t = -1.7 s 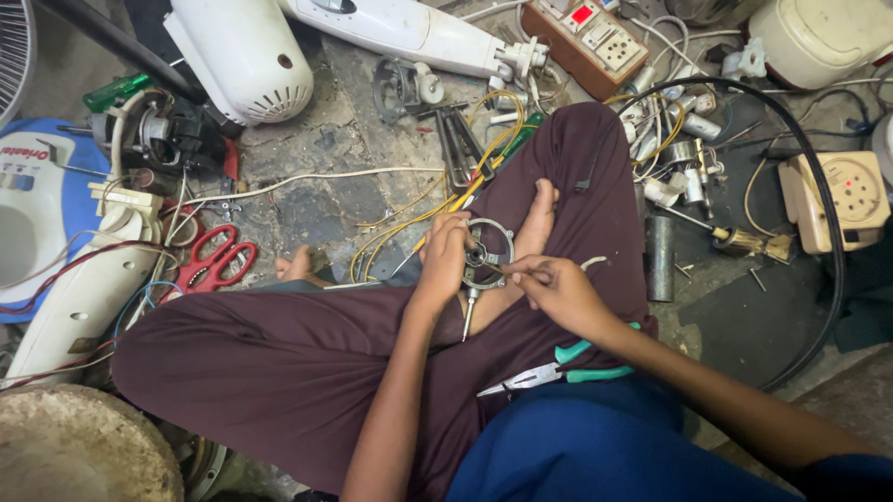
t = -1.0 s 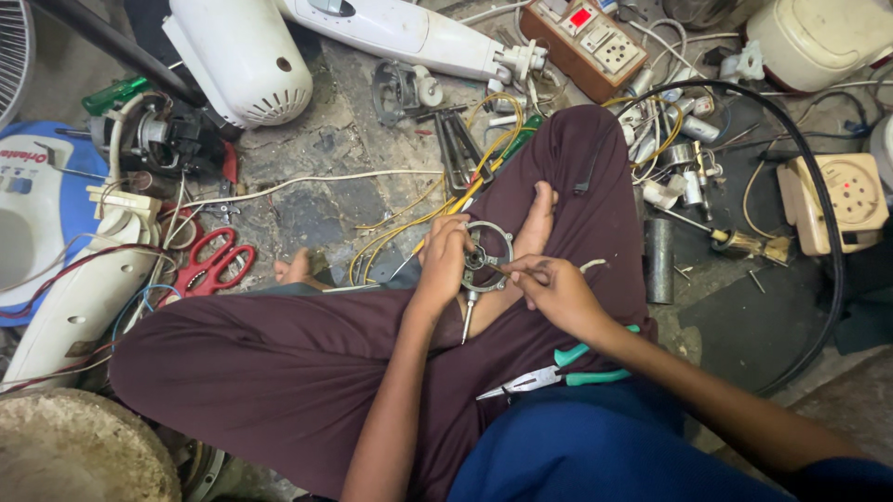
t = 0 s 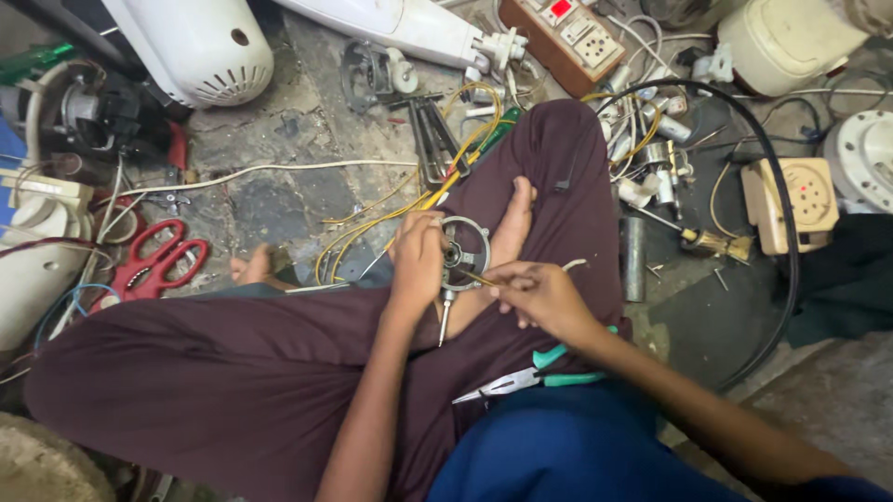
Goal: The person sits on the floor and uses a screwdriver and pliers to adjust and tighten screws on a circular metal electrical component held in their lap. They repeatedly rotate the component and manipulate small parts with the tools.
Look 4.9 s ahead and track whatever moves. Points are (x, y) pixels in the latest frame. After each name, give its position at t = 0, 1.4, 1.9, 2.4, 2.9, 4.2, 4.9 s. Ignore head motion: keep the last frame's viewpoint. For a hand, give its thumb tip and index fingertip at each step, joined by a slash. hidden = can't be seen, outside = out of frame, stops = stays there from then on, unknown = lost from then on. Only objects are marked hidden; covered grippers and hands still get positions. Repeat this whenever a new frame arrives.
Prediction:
left hand: (433, 225)/(443, 230) (434, 228)/(446, 242) (436, 229)/(447, 244) (435, 228)/(446, 244) (439, 228)/(448, 227) (436, 223)/(446, 222) (455, 245)/(447, 215)

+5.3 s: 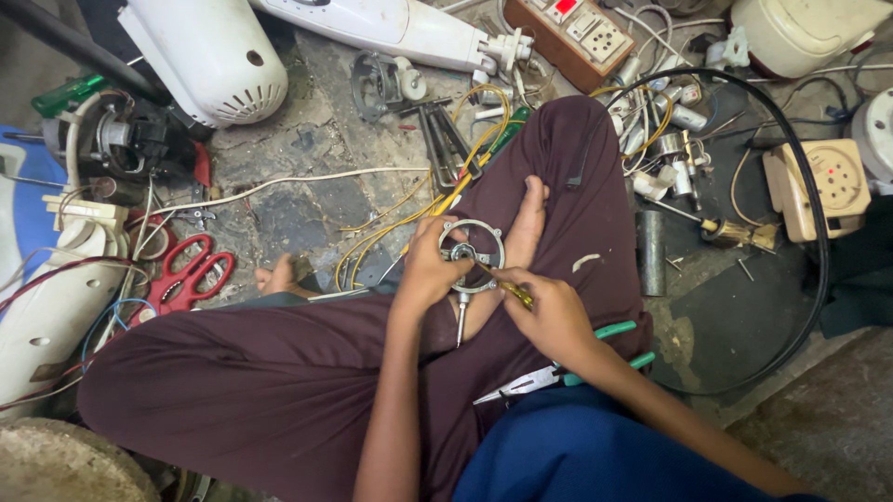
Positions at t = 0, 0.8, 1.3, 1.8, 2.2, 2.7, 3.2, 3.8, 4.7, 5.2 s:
yellow-handled screwdriver: (512, 289) (512, 286) (498, 260) (501, 266) (512, 287) (506, 280) (500, 265) (507, 282) (482, 267) (516, 282)
left hand: (468, 263)/(456, 223) (461, 235)/(455, 224) (445, 217)/(459, 235) (444, 216)/(457, 233) (445, 219)/(458, 236) (447, 218)/(459, 235) (448, 218)/(457, 233) (444, 218)/(457, 237) (439, 217)/(452, 238) (446, 224)/(457, 242)
right hand: (504, 294)/(495, 272) (505, 292)/(494, 270) (490, 274)/(481, 260) (496, 272)/(487, 258) (509, 295)/(494, 274) (503, 289)/(491, 269) (492, 272)/(503, 259) (499, 287)/(488, 273) (492, 283)/(487, 272) (517, 295)/(498, 271)

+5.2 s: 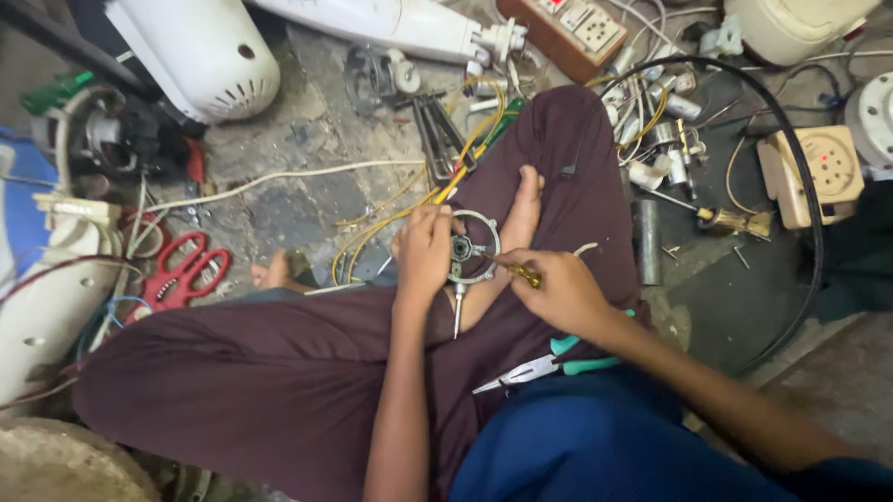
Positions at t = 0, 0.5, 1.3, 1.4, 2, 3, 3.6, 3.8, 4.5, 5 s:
round metal motor end bracket: (466, 247) (463, 249) (467, 251) (465, 249) (462, 249) (528, 253) (522, 279) (519, 278) (470, 253) (465, 251)
yellow-handled screwdriver: (516, 271) (509, 277) (496, 256) (489, 265) (515, 268) hidden (612, 256) (613, 259) (602, 261) (601, 258)
small off-white felt strip: (585, 247) (585, 247) (585, 247) (585, 247) (585, 247) hidden hidden hidden (573, 257) (563, 259)
left hand: (445, 214)/(457, 232) (441, 213)/(456, 234) (446, 215)/(455, 239) (444, 213)/(454, 238) (461, 264)/(432, 225) (470, 248)/(462, 243) (466, 272)/(461, 277) (463, 269)/(457, 278) (452, 249)/(446, 254) (437, 246)/(427, 240)
right hand: (518, 283)/(499, 260) (506, 286)/(488, 258) (496, 271)/(490, 260) (497, 278)/(491, 268) (525, 283)/(517, 269) (585, 253)/(593, 247) (583, 251)/(591, 249) (581, 254)/(591, 251) (578, 258)/(586, 244) (576, 262)/(572, 250)

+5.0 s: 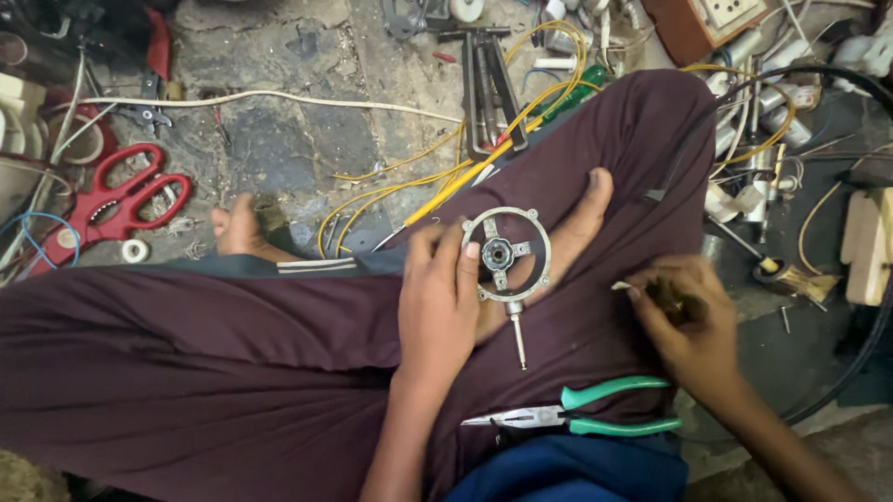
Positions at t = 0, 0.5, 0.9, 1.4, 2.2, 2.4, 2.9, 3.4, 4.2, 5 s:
yellow-handled screwdriver: (673, 301) (575, 389) (606, 391) (593, 327) (600, 313) (596, 320) (569, 343) (549, 336) (663, 269) (602, 314)
small off-white felt strip: (621, 286) (541, 387) (574, 432) (536, 334) (555, 306) (547, 313) (522, 350) (516, 338) hidden (505, 273)
left hand: (473, 246)/(460, 229) (537, 389)/(540, 373) (564, 424)/(562, 455) (473, 342)/(495, 345) (488, 307)/(475, 272) (471, 310)/(449, 262) (503, 368)/(504, 359) (503, 353)/(502, 343) (518, 332)/(523, 339) (486, 290)/(486, 271)
right hand: (637, 295)/(637, 280) (560, 394)/(545, 366) (589, 415)/(590, 432) (552, 351)/(540, 352) (567, 322)/(552, 319) (561, 329)/(552, 320) (538, 361)/(530, 348) (532, 347)/(529, 328) (671, 284)/(651, 281) (614, 413)/(613, 352)

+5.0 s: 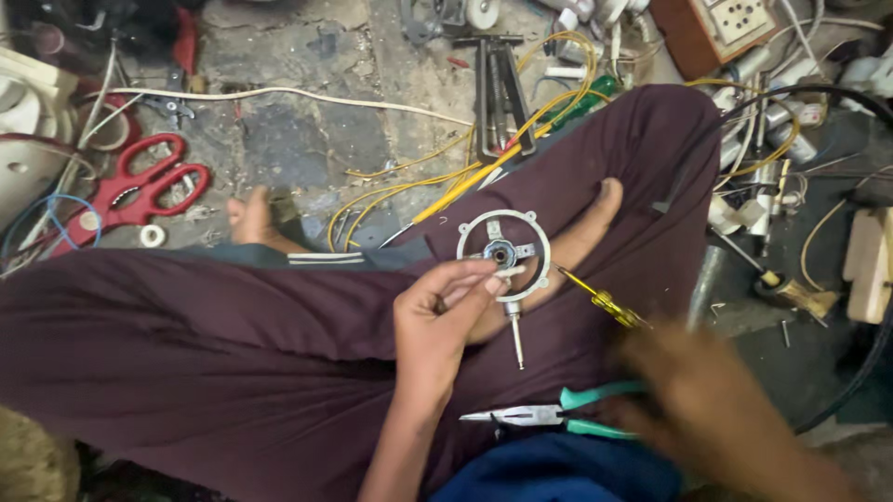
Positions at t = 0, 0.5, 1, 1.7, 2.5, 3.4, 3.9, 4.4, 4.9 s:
green-handled long-nose pliers: (560, 414) (648, 405) (489, 343) (490, 320) (497, 316) (506, 307) (509, 339) (506, 345) (567, 429)
small off-white felt strip: (511, 272) (480, 264) (467, 267) (461, 288) (471, 297) (487, 287) (490, 291) (493, 295) (496, 298)
left hand: (492, 288)/(492, 269) (461, 278)/(459, 263) (446, 292)/(445, 277) (449, 302)/(443, 288) (455, 304)/(458, 292) (474, 296)/(471, 288) (473, 308)/(478, 301) (471, 310)/(469, 304) (476, 295)/(480, 281)
right hand: (609, 413)/(611, 354) (652, 481)/(618, 439) (499, 418)/(460, 382) (513, 411)/(496, 321) (479, 361)/(481, 338) (480, 338)/(483, 336) (510, 386)/(498, 393) (505, 401)/(486, 403) (605, 449)/(576, 396)

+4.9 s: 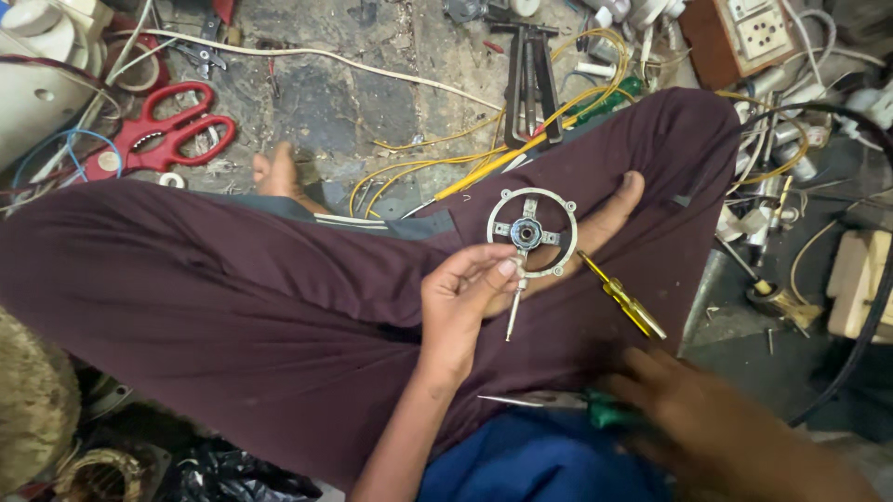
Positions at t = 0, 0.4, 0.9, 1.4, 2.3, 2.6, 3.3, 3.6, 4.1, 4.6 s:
round metal motor end bracket: (530, 233) (530, 233) (530, 233) (530, 233) (555, 236) (551, 236) (550, 237) (551, 237) (548, 237) (543, 240)
small off-white felt strip: (520, 272) (542, 287) (566, 291) (662, 255) (651, 256) stops
left hand: (507, 264)/(510, 252) (530, 293)/(525, 256) (559, 296)/(559, 268) (659, 264)/(674, 232) (538, 260)/(525, 211) (536, 255)/(520, 214) (535, 251)/(520, 215) (537, 250)/(519, 218) (531, 244)/(513, 221) (530, 245)/(512, 225)
right hand: (615, 424)/(589, 372) (561, 293)/(555, 271) (583, 302)/(584, 287) (739, 256)/(740, 238) (558, 251)/(565, 237) (558, 249)/(564, 235) (554, 249)/(559, 235) (549, 247)/(557, 235) (586, 272)/(602, 262) (628, 289)/(649, 280)

